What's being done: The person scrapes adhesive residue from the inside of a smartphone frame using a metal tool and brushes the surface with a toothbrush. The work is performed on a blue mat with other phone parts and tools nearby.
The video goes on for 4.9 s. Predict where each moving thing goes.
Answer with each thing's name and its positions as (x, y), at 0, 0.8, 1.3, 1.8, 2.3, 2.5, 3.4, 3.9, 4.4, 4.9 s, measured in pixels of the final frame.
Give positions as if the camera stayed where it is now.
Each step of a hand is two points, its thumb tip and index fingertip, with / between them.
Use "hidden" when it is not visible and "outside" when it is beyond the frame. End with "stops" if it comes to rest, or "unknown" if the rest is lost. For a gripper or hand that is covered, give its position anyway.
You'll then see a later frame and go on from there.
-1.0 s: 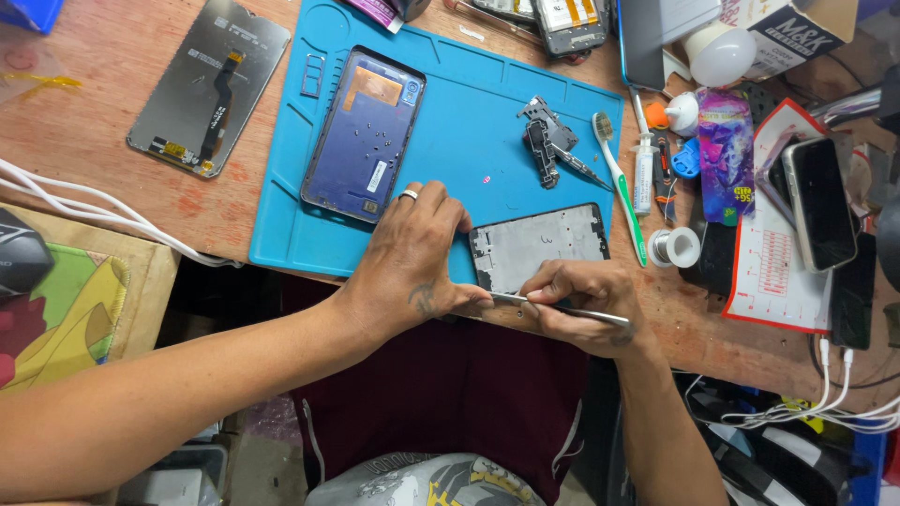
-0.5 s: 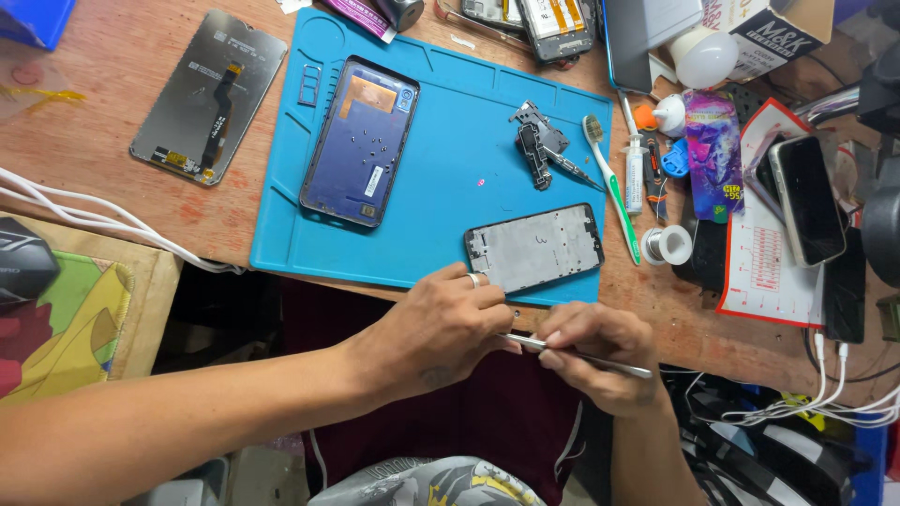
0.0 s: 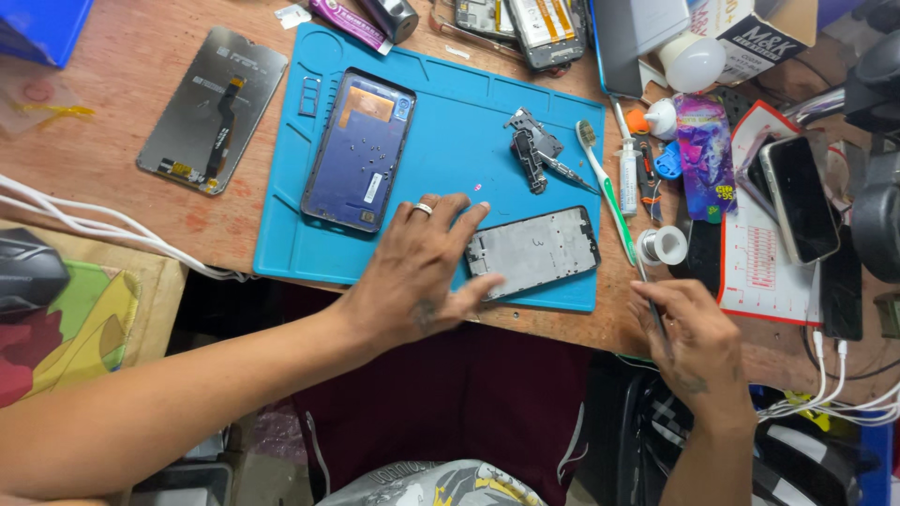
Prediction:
smartphone frame with grey inner plate: (533, 252) (525, 245) (461, 107) (446, 79) (446, 105) (448, 111) (499, 235) (499, 241) stops
long metal tweezers: (652, 302) hidden hidden hidden (673, 283) stops
green and white toothbrush: (607, 191) (607, 191) (608, 181) (540, 164) (618, 252) (579, 304) (569, 257) (590, 256) (561, 263) (591, 248)
left hand: (493, 279)/(479, 209) (517, 303)/(501, 206) (489, 168)/(399, 67) (483, 149)/(377, 41) (476, 163)/(393, 65) (478, 177)/(388, 75) (505, 292)/(484, 183) (503, 299)/(489, 195) (501, 301)/(487, 196) (500, 304)/(490, 202)
right hand: (634, 306)/(640, 282) (626, 227)/(633, 192) (611, 193)/(619, 169) (570, 185)/(543, 153) (636, 281)/(608, 250) (610, 320)/(580, 285) (570, 284)/(566, 246) (584, 285)/(580, 246) (564, 289)/(556, 252) (580, 276)/(574, 242)

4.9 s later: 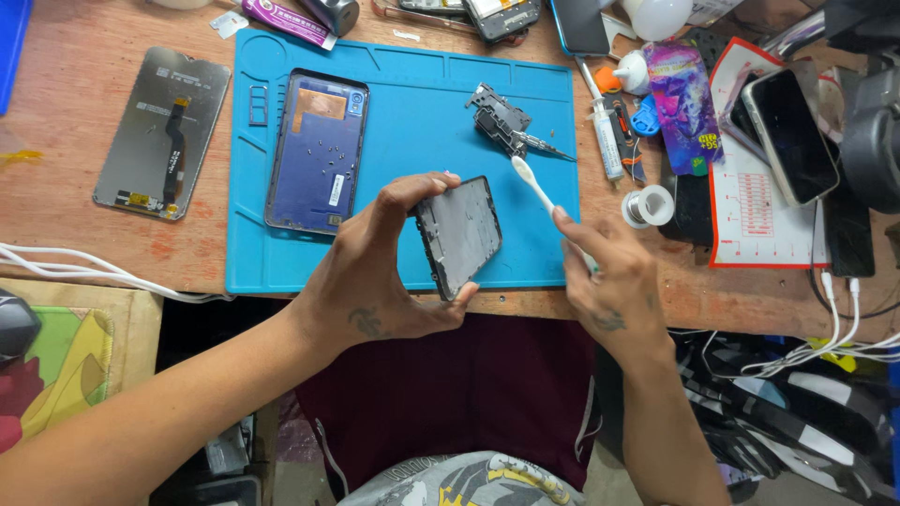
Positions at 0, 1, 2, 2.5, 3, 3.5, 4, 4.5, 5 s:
smartphone frame with grey inner plate: (460, 235) (459, 241) (467, 244) (462, 246) (468, 250) (479, 259) (481, 262) (438, 181) (424, 166)
green and white toothbrush: (561, 221) (539, 252) (551, 261) (553, 289) (572, 268) (557, 291) (573, 284) (609, 259) (553, 346)
left hand: (474, 292)/(439, 191) (473, 296)/(442, 199) (477, 302)/(451, 210) (476, 308)/(447, 217) (482, 313)/(452, 221) (493, 331)/(474, 241) (493, 332)/(478, 246) (463, 256)/(405, 169) (457, 246)/(395, 161)
right hand: (559, 251)/(547, 216) (548, 276)/(534, 239) (555, 287)/(544, 249) (560, 306)/(546, 268) (581, 303)/(565, 264) (567, 316)/(550, 278) (589, 309)/(575, 272) (595, 303)/(585, 265) (569, 362)/(554, 323)

